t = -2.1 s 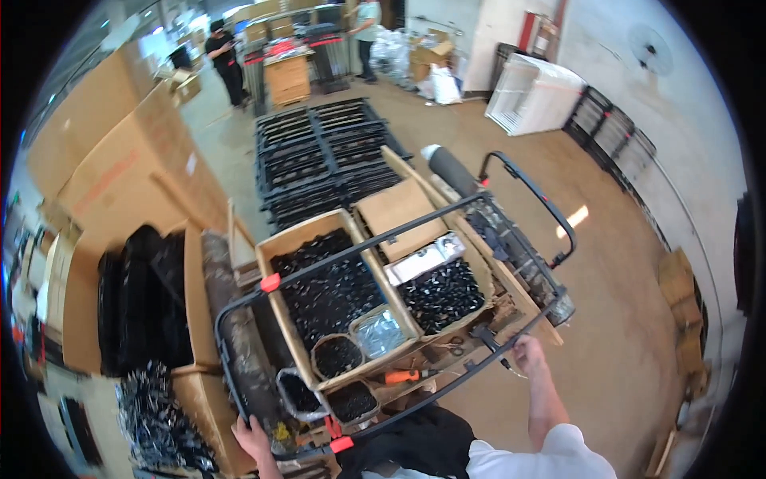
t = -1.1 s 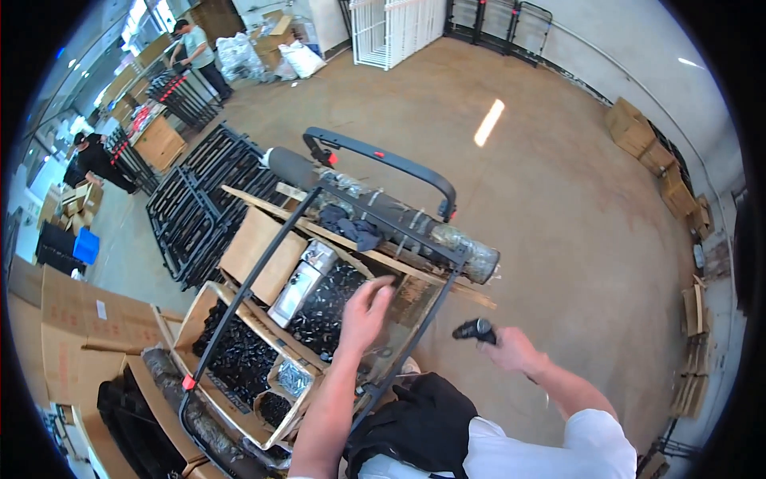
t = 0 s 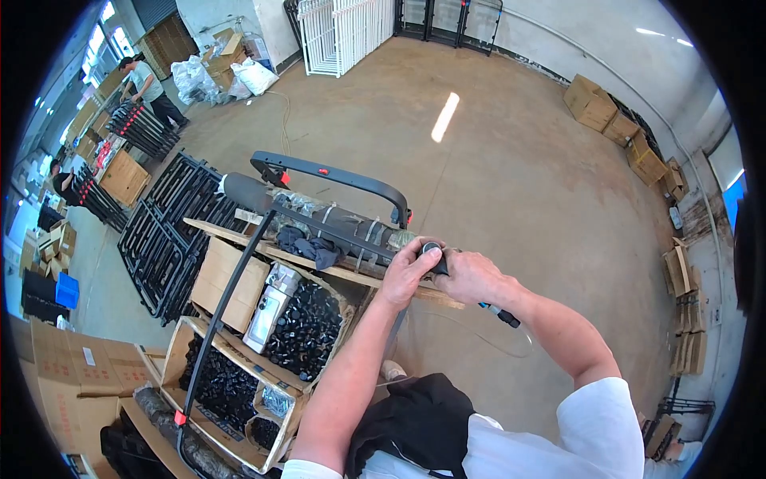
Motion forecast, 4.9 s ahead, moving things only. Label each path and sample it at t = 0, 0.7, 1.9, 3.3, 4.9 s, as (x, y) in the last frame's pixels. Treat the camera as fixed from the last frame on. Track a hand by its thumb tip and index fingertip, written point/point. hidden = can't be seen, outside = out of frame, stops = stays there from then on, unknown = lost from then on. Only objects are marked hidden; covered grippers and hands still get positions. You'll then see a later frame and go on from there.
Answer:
black pneumatic drill: (436, 257) (430, 259) (243, 176) (190, 284) (223, 438)
left hand: (437, 251)/(442, 246) (440, 238)/(448, 235) (239, 165)/(249, 163) (207, 337)/(227, 327) (215, 428)/(223, 431)
right hand: (437, 278)/(449, 266) (446, 281)/(451, 277) (258, 191)/(268, 188) (204, 293)/(209, 273) (245, 446)/(217, 423)

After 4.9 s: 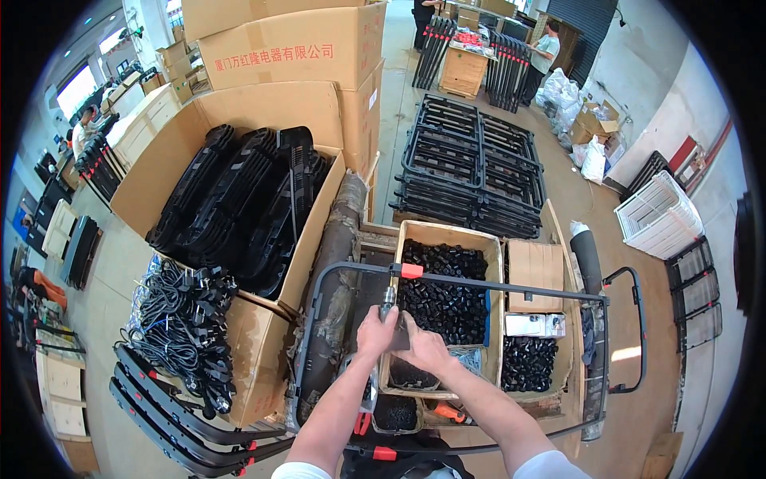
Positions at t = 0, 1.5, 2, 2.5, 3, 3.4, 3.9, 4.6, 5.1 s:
black pneumatic drill: (394, 326) (405, 336) (407, 333) (410, 329) (409, 327) (410, 332) (409, 341) outside outside
left hand: (395, 309)/(381, 312) (411, 322)/(390, 326) (413, 318)/(391, 320) (415, 314)/(392, 315) (416, 311)/(393, 312) (416, 316)/(393, 316) (416, 324)/(392, 325) outside (366, 467)/(361, 469)
right hand: (395, 354)/(408, 313) (410, 359)/(420, 330) (411, 359)/(422, 326) (411, 355)/(423, 320) (410, 351)/(416, 326) (411, 357)/(415, 332) (411, 365)/(416, 341) outside outside/(375, 474)

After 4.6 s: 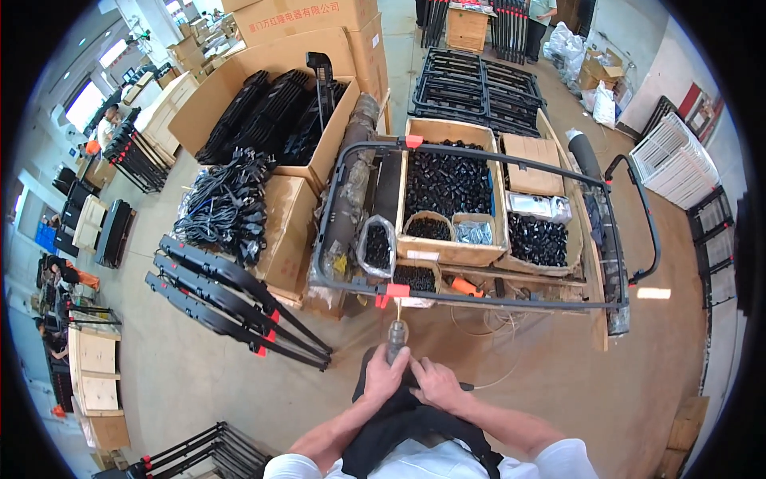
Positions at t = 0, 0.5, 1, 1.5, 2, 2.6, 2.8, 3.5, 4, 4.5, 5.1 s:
black pneumatic drill: (399, 353) (386, 354) (388, 346) (390, 342) (387, 348) (396, 356) (400, 354) (406, 344) (415, 336) (419, 347) (405, 365)
left hand: (408, 349)/(399, 347) (384, 334)/(380, 345) (386, 329)/(380, 335) (390, 323)/(382, 329) (388, 327)/(381, 332) (397, 337)/(392, 347) (401, 336)/(397, 346) (408, 329)/(396, 336) (415, 321)/(402, 326) (420, 329)/(406, 333) (411, 350)/(403, 354)
right hand: (413, 389)/(411, 354) (391, 378)/(394, 344) (389, 372)/(397, 341) (392, 367)/(399, 338) (389, 371)/(394, 353) (399, 378)/(404, 352) (404, 377)/(410, 349) (409, 370)/(416, 336) (414, 366)/(422, 328) (413, 371)/(416, 346) (414, 387)/(416, 361)

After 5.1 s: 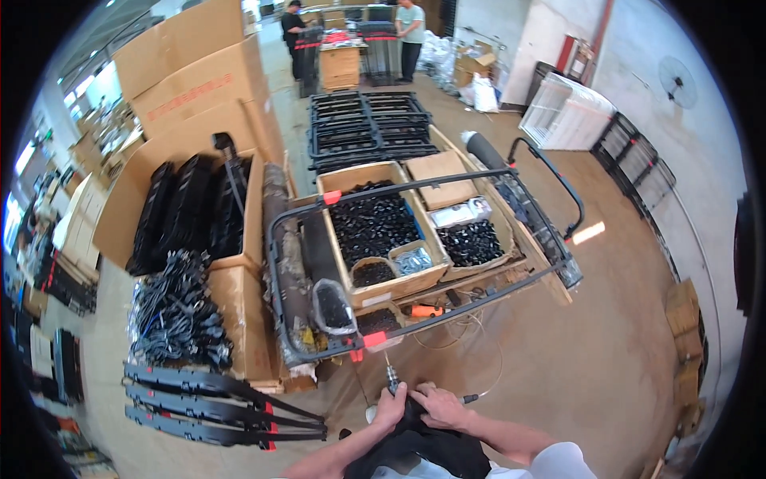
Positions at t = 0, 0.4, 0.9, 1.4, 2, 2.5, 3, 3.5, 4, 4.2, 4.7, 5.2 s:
black pneumatic drill: (405, 399) (489, 337) (497, 296) (508, 291) stops
small black plastic knob: hidden hidden hidden hidden hidden hidden (482, 254) (534, 250) (552, 264) (554, 263) (571, 265) (567, 271)
left hand: (404, 384)/(397, 391) (466, 341)/(461, 338) (444, 257)/(433, 240) (450, 257)/(439, 239) (462, 259)/(455, 243) (469, 259)/(465, 244) (470, 264)/(467, 262) (495, 180)/(490, 179) (499, 168)/(498, 168) (500, 170)/(497, 166) (496, 171)/(500, 168) (503, 174)/(504, 171)
right hand: (425, 413)/(415, 391) (490, 359)/(496, 339) (501, 311)/(505, 295) (515, 288)/(515, 290) (474, 257)/(466, 244) (481, 246)/(478, 238) (486, 259)/(485, 258) (529, 251)/(527, 247) (548, 265)/(547, 262) (551, 265)/(551, 261) (568, 270)/(570, 262) (566, 276)/(567, 267)

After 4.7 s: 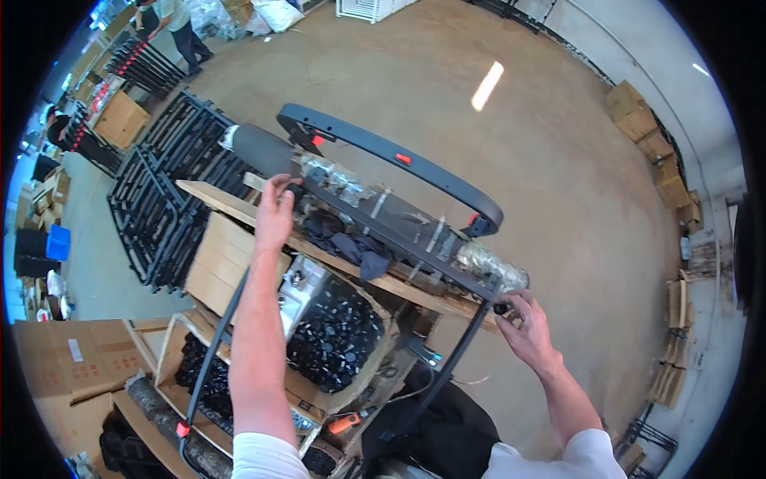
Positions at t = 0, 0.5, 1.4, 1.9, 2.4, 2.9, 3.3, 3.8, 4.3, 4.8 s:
left hand: (290, 193)/(294, 179) (302, 192)/(302, 182) (300, 189)/(295, 178) (307, 189)/(302, 177) (310, 190)/(303, 178) (306, 191)/(299, 176) (313, 192)/(297, 168) (292, 181)/(261, 165) (317, 190)/(283, 168) (320, 170)/(317, 166)
right hand: (499, 321)/(498, 303) (498, 321)/(495, 306) (485, 313)/(500, 293) (494, 326)/(512, 307) (512, 321)/(514, 311) (510, 321)/(515, 314) (488, 311)/(500, 295) (488, 309)/(505, 304) (489, 307)/(507, 301) (491, 296)/(511, 292)

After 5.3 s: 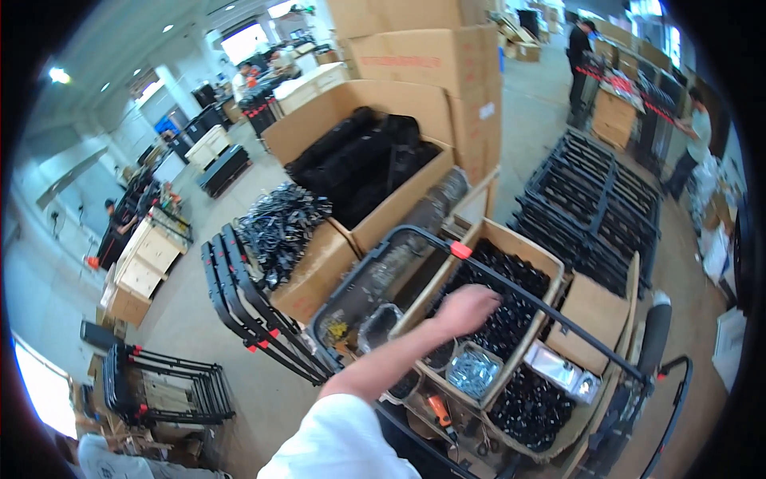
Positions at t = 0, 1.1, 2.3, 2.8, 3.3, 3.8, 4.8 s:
black power cord with colored wire ends: hidden (244, 173) (424, 330) (344, 398) outside (311, 464) (303, 407)
left hand: (494, 307)/(494, 302) (241, 193)/(251, 195) (383, 342)/(382, 369) (329, 395)/(330, 388) (329, 426)/(339, 391) (300, 422)/(305, 427) (302, 376)/(311, 373)
right hand: outside (399, 354)/(416, 360) (508, 292)/(490, 295) (409, 353)/(389, 366) (340, 454)/(321, 459) (320, 450)/(325, 442) (310, 391)/(316, 382)

